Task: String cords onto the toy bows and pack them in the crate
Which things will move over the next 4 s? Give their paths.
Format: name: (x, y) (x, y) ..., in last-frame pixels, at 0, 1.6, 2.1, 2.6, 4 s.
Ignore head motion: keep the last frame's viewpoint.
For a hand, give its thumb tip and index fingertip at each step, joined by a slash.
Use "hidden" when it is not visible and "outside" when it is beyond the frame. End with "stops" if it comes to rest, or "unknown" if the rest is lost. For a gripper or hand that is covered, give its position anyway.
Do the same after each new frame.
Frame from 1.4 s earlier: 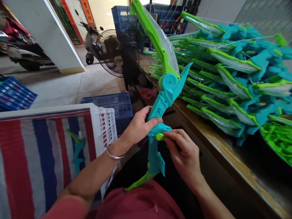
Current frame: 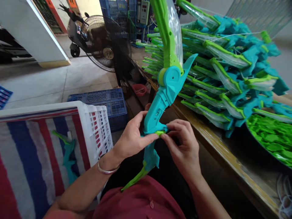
teal and green toy bow: (153, 128) hidden (111, 100) (139, 135) (138, 142)
small green plastic cap: hidden hidden hidden (202, 131) (142, 141)
right hand: (163, 133)/(165, 128) (273, 135)/(275, 136) unknown

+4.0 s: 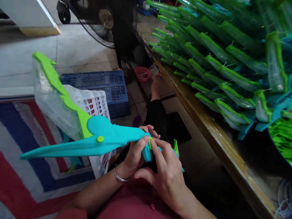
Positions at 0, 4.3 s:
teal and green toy bow: (145, 144) (155, 151)
left hand: (149, 136)/(149, 133) (162, 142)/(159, 144)
right hand: (139, 164)/(149, 140) (206, 124)/(197, 124)

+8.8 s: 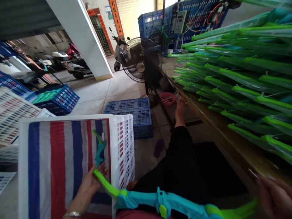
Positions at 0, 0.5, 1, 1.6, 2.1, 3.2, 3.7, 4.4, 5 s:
teal and green toy bow: (163, 203) (170, 208) (198, 216) (130, 178) (129, 175) (136, 163) (140, 170) (133, 190) (130, 186)
white cord: hidden hidden (240, 179) (133, 166) (130, 166) hidden hidden (142, 151) (135, 153)
left hand: (99, 165)/(102, 164) (88, 169)/(89, 167) (101, 144)/(115, 141) (124, 156)/(132, 159) (124, 155)/(132, 158) (125, 153)/(146, 135) (132, 148)/(146, 137) (134, 152)/(136, 154) (131, 152)/(136, 157)

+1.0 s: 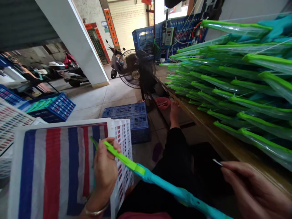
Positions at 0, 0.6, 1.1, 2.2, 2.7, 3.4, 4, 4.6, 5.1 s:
teal and green toy bow: (186, 197) (128, 167) (127, 166) (133, 155) (136, 162) (131, 178) (128, 175) (134, 176) (131, 173)
white cord: (218, 162) (130, 157) (127, 157) hidden hidden (137, 145) (132, 148) (135, 145) (133, 148)
left hand: (102, 141)/(113, 141) (122, 149)/(129, 153) (122, 148)/(130, 152) (123, 147)/(141, 133) (129, 143)/(141, 135) (131, 147)/(133, 149) (128, 147)/(133, 151) (132, 144)/(134, 151) (132, 145)/(135, 150)
right hand: (219, 166)/(216, 162) (138, 155)/(132, 159) (135, 156)/(129, 157) (135, 155)/(130, 145) (137, 150)/(131, 149) (143, 139)/(139, 141) (131, 149)/(135, 155) (133, 150)/(135, 154) (137, 148)/(132, 150)

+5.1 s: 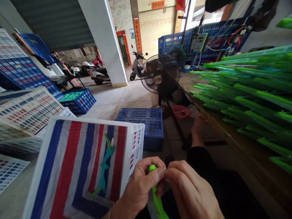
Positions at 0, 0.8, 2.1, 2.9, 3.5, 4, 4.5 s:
teal and green toy bow: (162, 212) (160, 210) outside outside hidden hidden hidden
white cord: (165, 174) (162, 179) (162, 174) (166, 181) (175, 186) outside hidden
left hand: (164, 169)/(164, 175) (161, 170)/(161, 178) (161, 164)/(158, 173) (163, 166)/(159, 176) unknown
right hand: (173, 178)/(164, 178) (168, 179)/(158, 180) (169, 170)/(166, 172) (177, 178)/(175, 188) (187, 193)/(184, 192) unknown

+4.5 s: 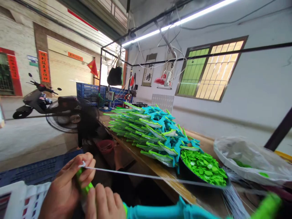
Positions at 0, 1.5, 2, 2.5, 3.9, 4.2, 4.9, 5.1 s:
teal and green toy bow: (182, 212) (144, 114) hidden hidden hidden hidden hidden hidden
white crate with striped lining: (21, 204) (21, 204) (21, 204) hidden outside hidden hidden hidden
right hand: (82, 205)/(88, 184) (152, 120)/(148, 117) (43, 205)/(31, 185) outside outside outside outside outside/(62, 195)

